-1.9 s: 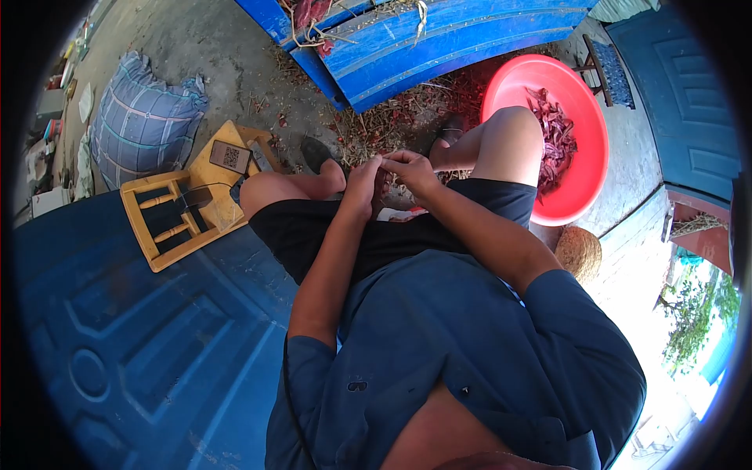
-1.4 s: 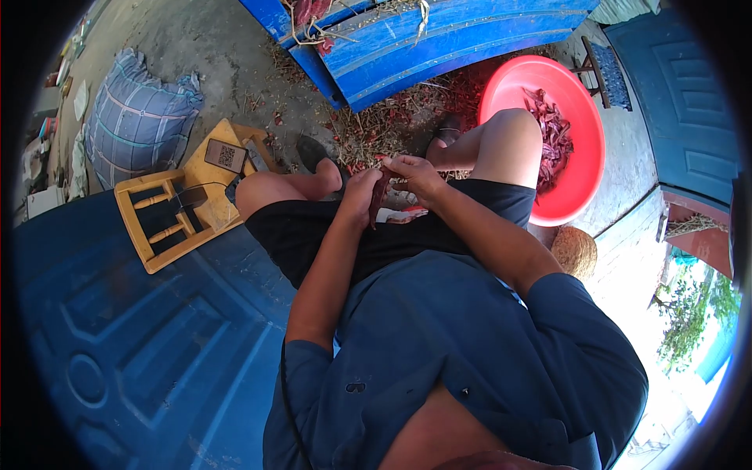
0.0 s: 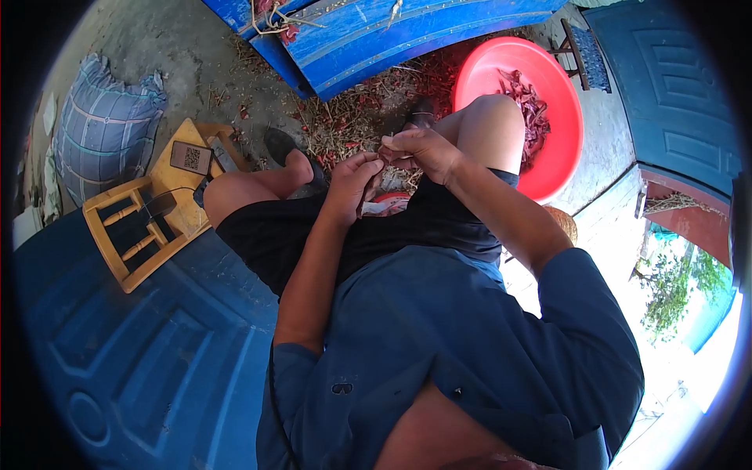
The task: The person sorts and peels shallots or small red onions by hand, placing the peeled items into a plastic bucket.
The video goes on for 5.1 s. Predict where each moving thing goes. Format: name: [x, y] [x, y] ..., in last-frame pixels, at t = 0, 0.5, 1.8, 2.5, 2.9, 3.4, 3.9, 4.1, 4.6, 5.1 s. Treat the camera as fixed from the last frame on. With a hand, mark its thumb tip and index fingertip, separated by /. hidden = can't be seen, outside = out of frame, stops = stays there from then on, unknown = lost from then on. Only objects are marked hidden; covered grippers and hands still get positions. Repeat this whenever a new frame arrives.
dried red chili pepper: [376, 176] [390, 154] [537, 82] hidden hidden hidden hidden hidden hidden hidden
dried red chili pepper: hidden hidden hidden hidden [379, 156] [383, 131] [366, 175] [347, 191] [353, 177] [362, 193]
left hand: [378, 163]/[384, 163] [380, 163]/[386, 159] [380, 156]/[383, 158] [368, 158]/[372, 160] [372, 161]/[376, 162] [378, 150]/[382, 152] [359, 155]/[363, 158] [346, 163]/[352, 163] [343, 165]/[353, 166] [354, 174]/[365, 175]
right hand: [388, 139]/[385, 150] [403, 149]/[402, 140] [534, 88]/[542, 74] [386, 151]/[381, 144] [381, 145]/[380, 137] [372, 115]/[368, 115] [367, 186]/[381, 198] [345, 207]/[360, 222] [345, 178]/[354, 166] [356, 190]/[351, 191]

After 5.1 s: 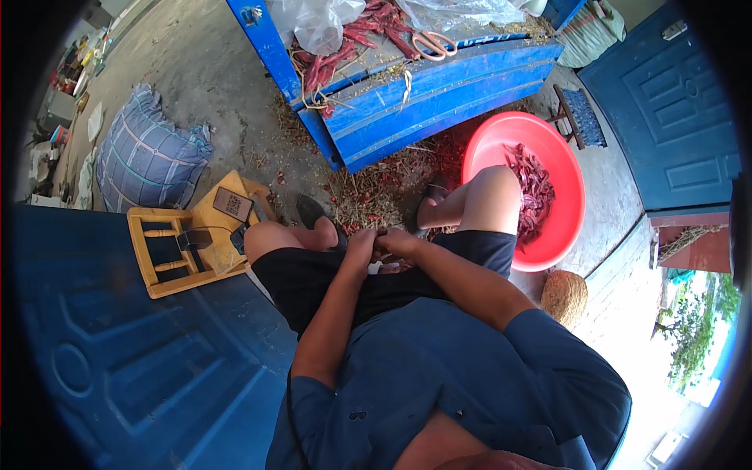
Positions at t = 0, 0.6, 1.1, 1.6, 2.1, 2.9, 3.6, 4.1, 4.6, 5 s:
dried red chili pepper: [378, 248] [378, 238] [378, 233] [388, 211] [374, 219] [382, 225] [506, 159] hidden hidden hidden
left hand: [373, 231]/[381, 233] [374, 227]/[380, 230] [374, 225]/[381, 227] [381, 216]/[387, 214] [371, 219]/[374, 218] [380, 225]/[383, 230] [395, 216]/[401, 221] [363, 208]/[370, 210] [335, 201]/[343, 201] [333, 202]/[340, 200]
right hand: [373, 244]/[370, 245] [381, 223]/[380, 223] [383, 216]/[387, 223] [396, 198]/[397, 205] [402, 187]/[403, 194] [385, 226]/[385, 220] [507, 154]/[509, 144] [373, 225]/[374, 224] [366, 219]/[363, 213] [359, 202]/[360, 198]

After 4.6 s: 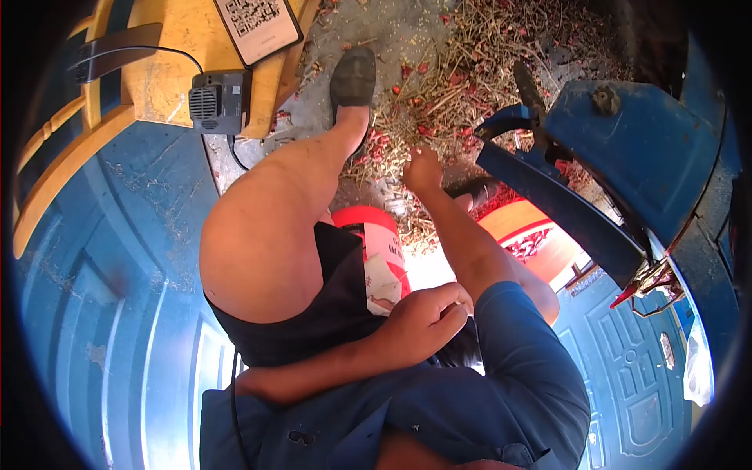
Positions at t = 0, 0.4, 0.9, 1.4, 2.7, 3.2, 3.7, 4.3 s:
small dried chili piece: hidden hidden hidden [435, 145] [470, 296] [487, 289] hidden hidden
left hand: [465, 311]/[469, 312] [463, 312]/[469, 313] [459, 300]/[465, 300] [460, 306]/[465, 308] [449, 319]/[446, 320] [438, 302]/[434, 304] [439, 286]/[434, 286] [447, 293]/[445, 294]
right hand: [409, 164]/[412, 152] [424, 142]/[429, 137] [424, 135]/[429, 132] [433, 147]/[440, 143] [479, 302]/[478, 290] [478, 301]/[477, 284] [565, 330]/[569, 331] [669, 310]/[671, 302]

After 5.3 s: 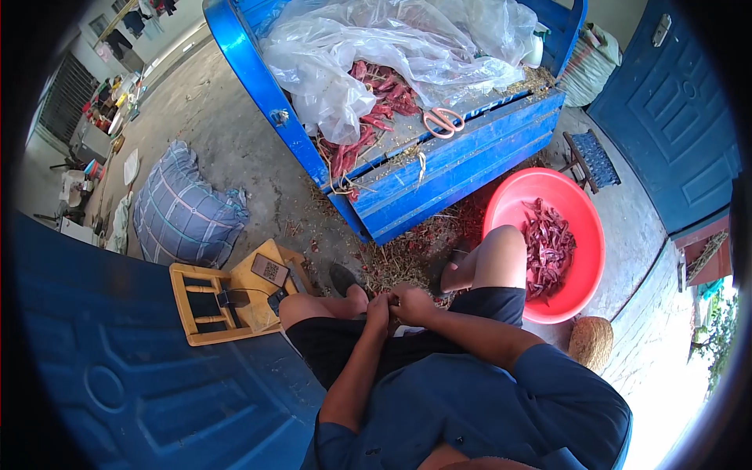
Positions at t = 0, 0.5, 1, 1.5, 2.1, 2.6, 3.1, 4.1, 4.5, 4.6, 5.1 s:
dried red chili pepper: [392, 308] [404, 299] [403, 308] [412, 307] [424, 296] [416, 290] [401, 275] [400, 281] [538, 213] hidden hidden
left hand: [387, 295]/[394, 298] [402, 283]/[408, 289] [402, 291]/[406, 297] [413, 297]/[416, 298] [421, 300]/[423, 301] [411, 293]/[415, 292] [397, 284]/[401, 276] [399, 289]/[401, 284] [404, 292]/[408, 291] [409, 290]/[413, 290] [389, 294]/[392, 292]
right hand: [393, 308]/[394, 300] [407, 289]/[407, 279] [406, 287]/[403, 289] [406, 290]/[408, 296] [421, 286]/[419, 292] [421, 278]/[427, 283] [410, 261]/[415, 268] [409, 275]/[408, 273] [541, 214]/[546, 203] [507, 205]/[509, 193] [349, 169]/[342, 161]

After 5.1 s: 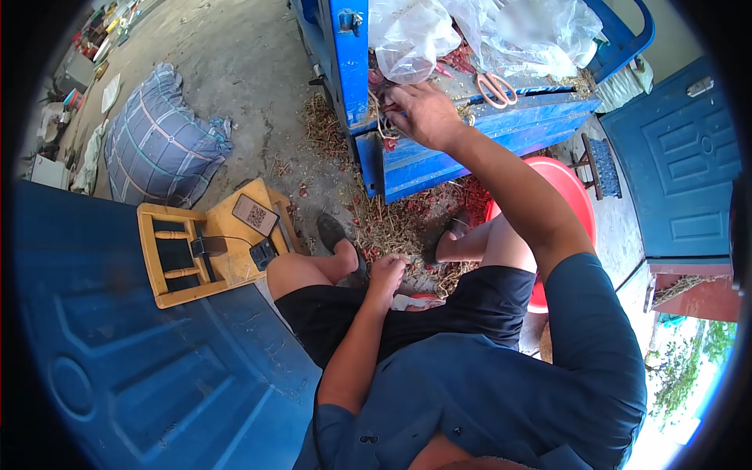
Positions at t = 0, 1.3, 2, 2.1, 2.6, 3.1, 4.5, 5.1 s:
dried red chili pepper: [384, 94] [426, 292] [404, 282] [407, 283] [406, 285] [412, 279] [407, 265] [429, 263]
left hand: [404, 264]/[408, 263] [416, 263]/[419, 265] [398, 261]/[407, 269] [403, 264]/[411, 272] [408, 269]/[413, 274] [415, 261]/[419, 266] [411, 265]/[417, 263] [421, 264]/[425, 265]
right hand: [400, 113]/[392, 101] [432, 271]/[426, 268] [409, 268]/[410, 258] [413, 269]/[412, 258] [414, 269]/[414, 266] [417, 255]/[417, 261] [462, 260]/[464, 256] [440, 257]/[442, 250]

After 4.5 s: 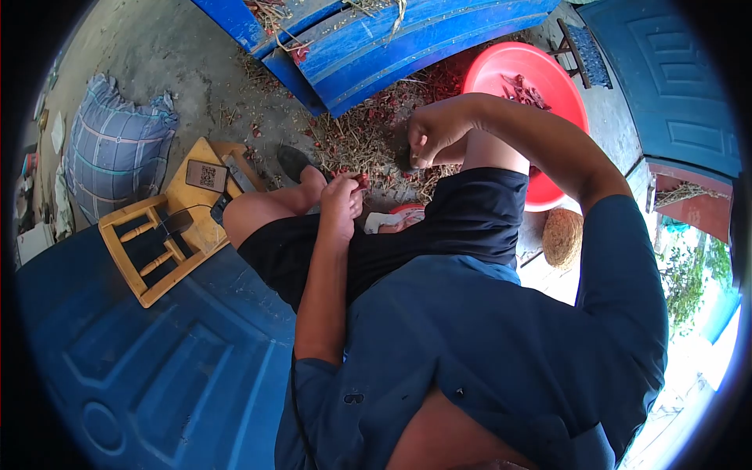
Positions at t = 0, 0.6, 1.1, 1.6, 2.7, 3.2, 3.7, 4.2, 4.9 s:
dried red chili pepper: [360, 182] [384, 176] hidden hidden hidden hidden hidden hidden hidden
dried red chili pepper: hidden hidden hidden outside [357, 203] [368, 199] [367, 194] [373, 187] [388, 156]
left hand: [364, 182]/[371, 178] [376, 178]/[382, 178] [389, 176]/[394, 178] [360, 177]/[367, 180] [346, 176]/[357, 176] [360, 173]/[371, 184] [363, 171]/[370, 178] [370, 170]/[375, 177] [377, 168]/[385, 161]
right hand: [422, 164]/[425, 160] [395, 166]/[395, 157] [514, 56]/[515, 42] outside [355, 198]/[354, 190] [367, 171]/[370, 169] [369, 161]/[371, 160] [372, 158]/[374, 160] [395, 133]/[395, 140]

